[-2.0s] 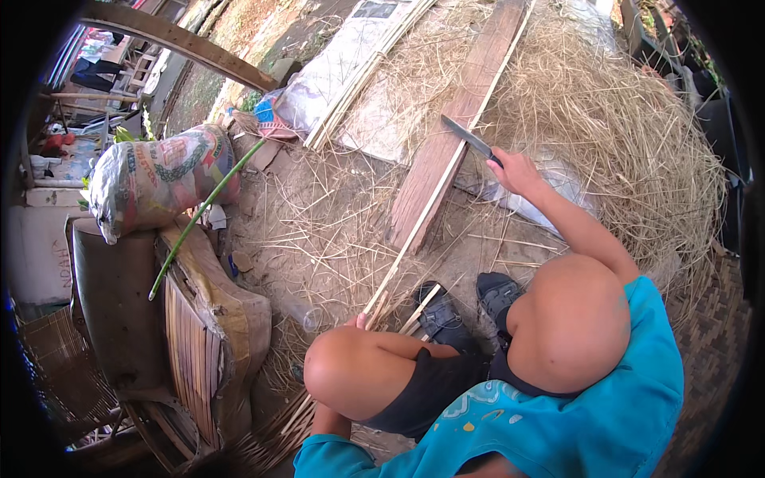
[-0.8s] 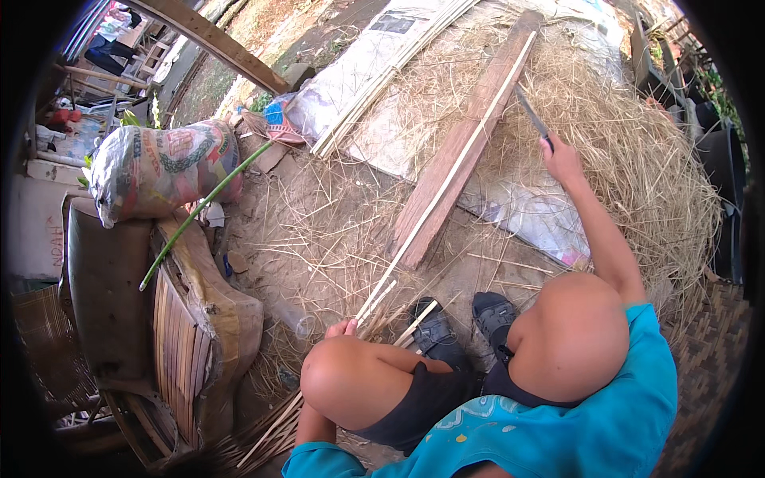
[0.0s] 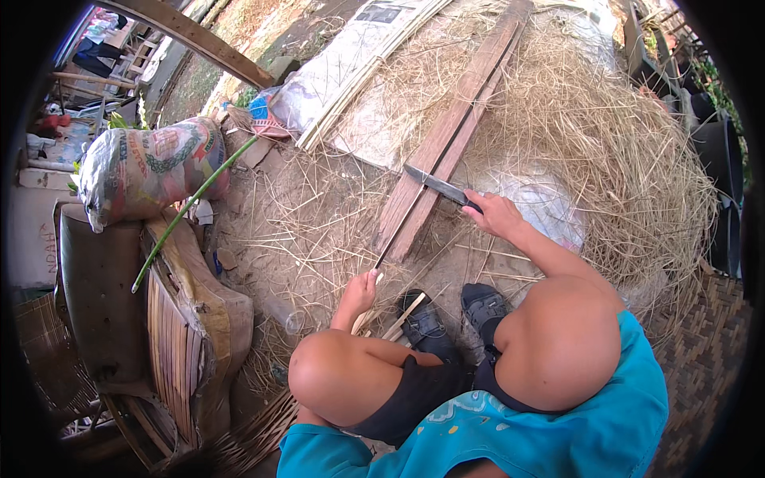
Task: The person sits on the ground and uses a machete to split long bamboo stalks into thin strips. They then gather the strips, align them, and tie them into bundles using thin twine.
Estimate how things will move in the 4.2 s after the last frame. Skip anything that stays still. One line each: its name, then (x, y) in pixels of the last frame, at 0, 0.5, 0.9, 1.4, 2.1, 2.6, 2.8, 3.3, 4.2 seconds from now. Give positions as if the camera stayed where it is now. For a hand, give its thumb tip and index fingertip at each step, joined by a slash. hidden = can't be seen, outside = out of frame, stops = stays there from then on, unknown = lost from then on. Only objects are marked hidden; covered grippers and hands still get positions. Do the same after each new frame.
machete with black grip: (449, 190) (448, 183) (481, 137) (458, 170) (511, 118) (505, 129) (435, 209) (495, 135) (442, 193)
single thin bamboo strip: (447, 147) (445, 153) (444, 166) (438, 161) (420, 207) (425, 201) (426, 196) (408, 222) (413, 215)
left hand: (376, 270)/(374, 283) (374, 282)/(370, 289) (374, 278)/(368, 286) (373, 266)/(378, 280) (361, 307)/(357, 314) (369, 286)/(364, 290) (375, 265)/(376, 274) (349, 313)/(349, 323) (373, 295)/(364, 299)
right hand: (463, 209)/(465, 194) (466, 204)/(467, 189) (486, 159)/(493, 153) (470, 192)/(474, 179) (515, 137)/(522, 134) (502, 160)/(508, 156) (464, 203)/(469, 192) (506, 155)/(511, 149) (464, 222)/(463, 206)

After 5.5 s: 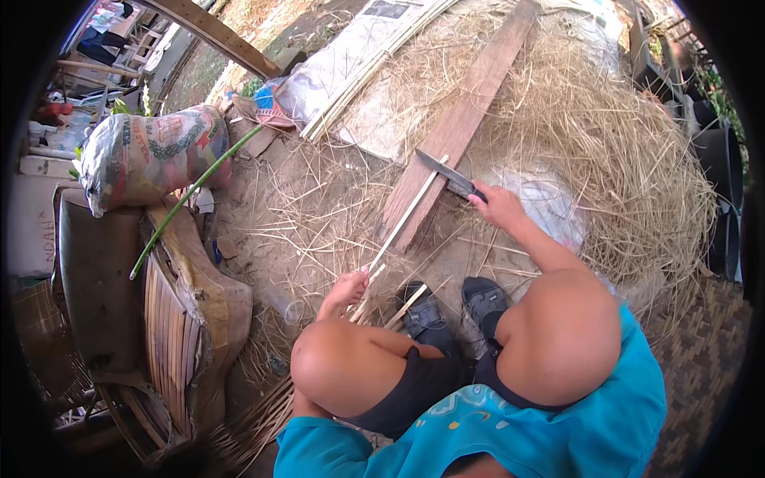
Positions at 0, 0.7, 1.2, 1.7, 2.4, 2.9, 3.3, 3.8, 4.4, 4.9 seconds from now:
machete with black grip: (455, 179) (417, 255) (455, 184) (455, 182) (488, 159) (430, 215) (437, 200) (441, 197) (446, 198) (449, 197)
single thin bamboo strip: (384, 249) (398, 231) (394, 243) (394, 234) (396, 232) (390, 241) (382, 253) (362, 289) (377, 261) (385, 251)
left hand: (366, 268)/(364, 286) (382, 264)/(375, 272) (380, 269)/(375, 283) (378, 262)/(373, 271) (380, 256)/(378, 270) (383, 250)/(380, 270) (370, 247)/(378, 256) (353, 298)/(348, 291) (330, 289)/(336, 293) (359, 295)/(355, 299)
right hand: (467, 213)/(471, 198) (451, 246)/(450, 229) (466, 216)/(467, 200) (471, 201)/(471, 190) (487, 189)/(490, 176) (459, 228)/(457, 210) (461, 215)/(463, 199) stops

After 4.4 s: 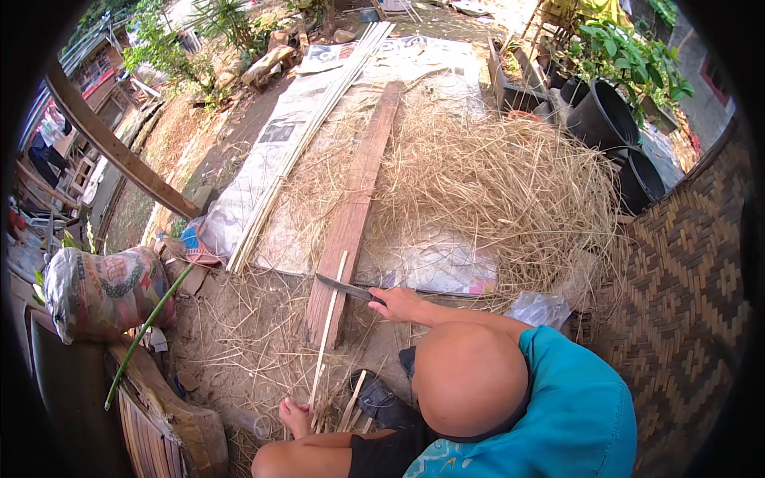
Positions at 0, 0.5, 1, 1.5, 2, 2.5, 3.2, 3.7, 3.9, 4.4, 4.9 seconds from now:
machete with black grip: (356, 292) (358, 290) (372, 270) (376, 270) (384, 272) (381, 271) (380, 284) (389, 295) (392, 295) (384, 289) (387, 293)
single thin bamboo strip: (319, 364) (321, 353) (307, 374) (309, 373) (320, 391) hidden hidden hidden hidden hidden hidden
bundle of pale bamboo strips: (296, 149) (296, 149) (296, 149) (296, 149) (296, 149) (296, 149) (296, 149) (296, 149) (296, 149) (296, 149) (281, 164)
left hand: (285, 399)/(293, 402) (312, 397)/(309, 402) (312, 422)/(310, 424) (310, 424)/(308, 425) (301, 421)/(298, 423) (284, 434)/(280, 431) (236, 286)/(227, 283) (248, 265)/(228, 253) (257, 267)/(236, 256) (235, 237)/(230, 239) (248, 271)/(231, 261)
right hand: (370, 306)/(371, 292) (374, 303)/(375, 288) (387, 286)/(390, 272) (396, 284)/(399, 269) (397, 286)/(399, 271) (395, 288)/(397, 272) (403, 301)/(407, 287) (410, 311)/(409, 293) stops

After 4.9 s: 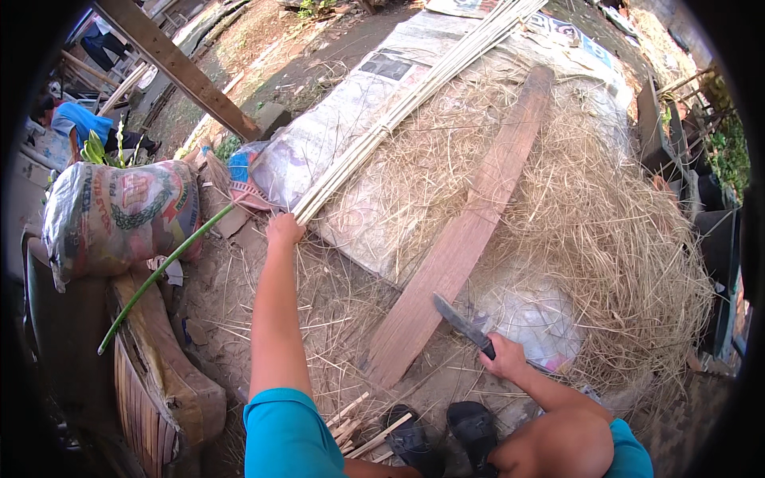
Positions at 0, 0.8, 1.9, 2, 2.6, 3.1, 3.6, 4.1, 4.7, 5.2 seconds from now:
machete with black grip: (469, 330) (466, 328) (485, 348) stops
bundle of pale bamboo strips: (397, 115) (420, 102) (478, 267) (484, 265) (481, 273) (490, 265) (475, 264) (490, 244) (483, 260) (473, 278)
thin pale twine tie: (384, 128) (401, 118) (446, 271) (454, 265) (443, 288) (450, 282) (446, 272) (457, 256) (456, 271) (438, 300)
left hand: (308, 231)/(289, 209) (307, 220)/(286, 207) (382, 427)/(355, 397) (381, 425)/(355, 398) (379, 433)/(352, 408) (389, 425)/(357, 393) (382, 428)/(353, 390) (388, 425)/(362, 385) (390, 432)/(361, 389) (366, 428)/(346, 388)
right hand: (482, 356)/(489, 337) (480, 353)/(486, 334) (444, 297)/(457, 281) (445, 288)/(456, 281) (447, 302)/(457, 300) (452, 297)/(457, 298) (452, 277)/(457, 284) (457, 265)/(465, 271) (459, 280)/(469, 279) (443, 313)/(452, 301)

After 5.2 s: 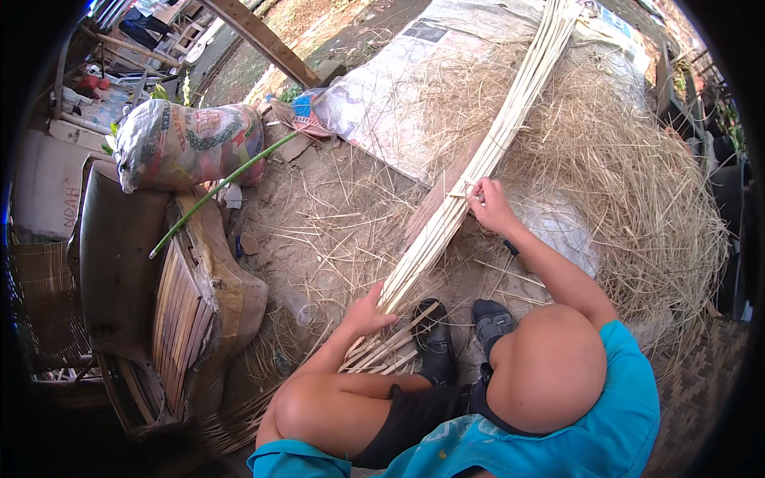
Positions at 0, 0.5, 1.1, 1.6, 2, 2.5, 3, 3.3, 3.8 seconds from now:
bundle of pale bamboo strips: (483, 164) (483, 164) (483, 160) (484, 160) (485, 158) (483, 158) (483, 159) (472, 158) (418, 155)
thin pale twine tie: (460, 196) (461, 196) (472, 189) (475, 187) (477, 185) (465, 186) (474, 199) (474, 202) (473, 206)
left hand: (393, 319)/(379, 281) (386, 321)/(369, 285) (385, 320)/(367, 284) (385, 318)/(368, 283) (385, 317)/(368, 283) (383, 317)/(364, 283) (383, 315)/(366, 280) (373, 305)/(355, 273) (322, 251)/(290, 222)
right hand: (463, 202)/(471, 196) (465, 194)/(465, 195) (482, 193)/(484, 207) (486, 183)/(493, 190) (487, 181)/(498, 189) (473, 196)/(475, 203) (492, 172)/(499, 166) (433, 182)/(442, 193) (485, 210)/(490, 223)

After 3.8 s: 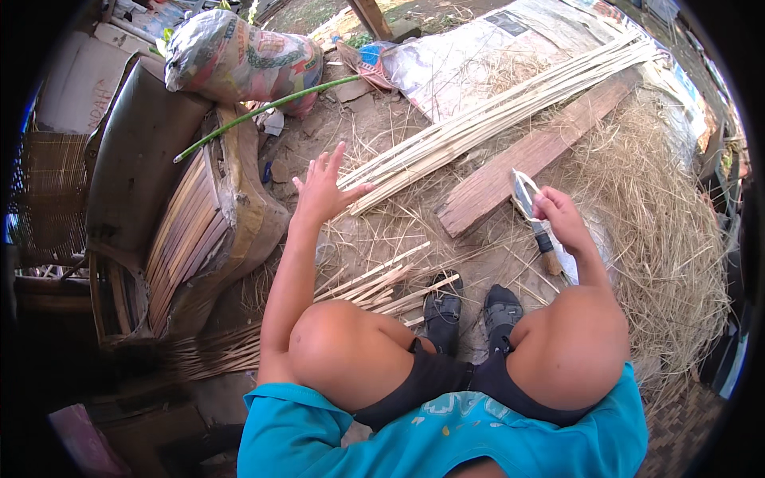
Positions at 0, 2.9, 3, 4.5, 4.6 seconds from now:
left hand: (365, 191)/(341, 153) (363, 254)/(381, 227) (362, 254)/(379, 228) (370, 264)/(387, 232) (375, 265)/(392, 234)
right hand: (536, 198)/(537, 211) (568, 358)/(561, 362) (569, 357)/(562, 361) (561, 314)/(561, 310) (561, 314)/(560, 310)

